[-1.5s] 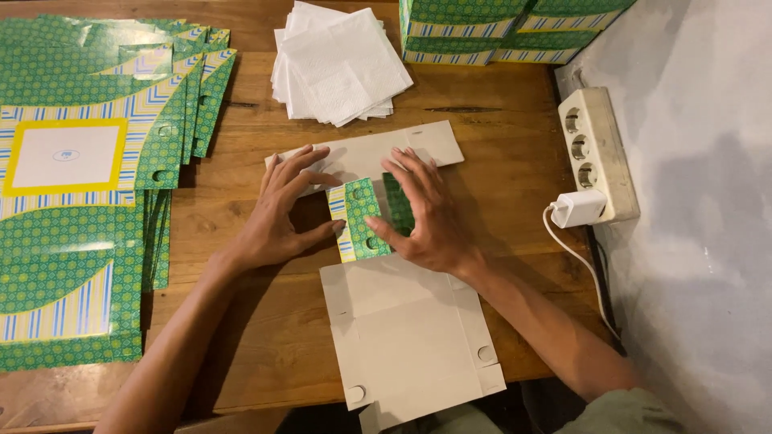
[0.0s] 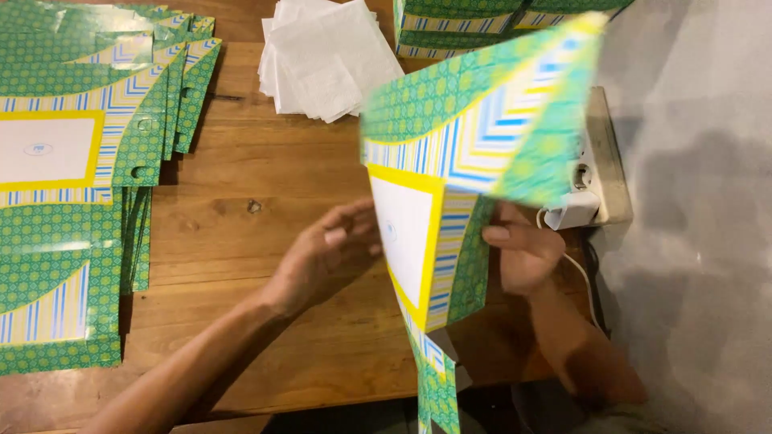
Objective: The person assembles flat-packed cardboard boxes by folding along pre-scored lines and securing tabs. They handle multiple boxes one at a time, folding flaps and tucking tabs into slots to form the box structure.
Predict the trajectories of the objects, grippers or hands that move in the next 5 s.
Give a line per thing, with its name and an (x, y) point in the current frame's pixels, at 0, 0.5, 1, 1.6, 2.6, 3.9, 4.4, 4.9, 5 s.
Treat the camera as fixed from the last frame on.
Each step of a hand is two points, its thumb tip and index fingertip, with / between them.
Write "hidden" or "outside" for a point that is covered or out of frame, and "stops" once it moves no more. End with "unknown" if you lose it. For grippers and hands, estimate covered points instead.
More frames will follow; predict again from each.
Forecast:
green patterned cardboard box blank: (437, 241) (393, 286) (368, 260) stops
left hand: (343, 234)/(369, 203) (278, 236)/(342, 219) (292, 182)/(315, 186) (282, 189)/(287, 204) (373, 277)/(385, 222) (376, 286)/(385, 228) stops
right hand: (467, 228)/(444, 204) (452, 192)/(434, 181) (438, 161)/(434, 147) (430, 159)/(447, 181) (410, 192)/(391, 160) (396, 191)/(410, 148) (403, 216)/(419, 169) (392, 159)/(410, 116) (392, 162)/(405, 120)

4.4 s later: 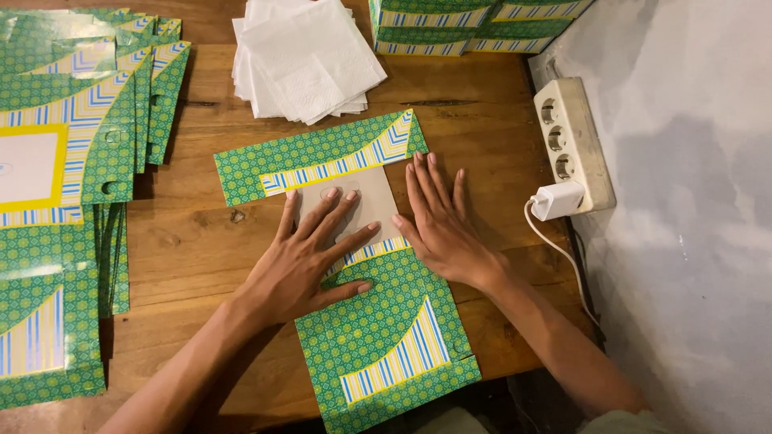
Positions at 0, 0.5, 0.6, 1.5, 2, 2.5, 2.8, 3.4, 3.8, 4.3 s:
left hand: (371, 291)/(378, 228) (369, 291)/(376, 231) (369, 290)/(374, 232) (316, 247)/(343, 217) (310, 256)/(283, 168) (285, 200)/(276, 157) (295, 211)/(280, 159) (307, 229)/(280, 159) (289, 197)/(281, 164) (307, 238)/(290, 166)
right hand: (393, 218)/(406, 169) (378, 161)/(394, 115) (379, 163)/(389, 120) (351, 196)/(333, 151) (323, 216)/(310, 170) stops

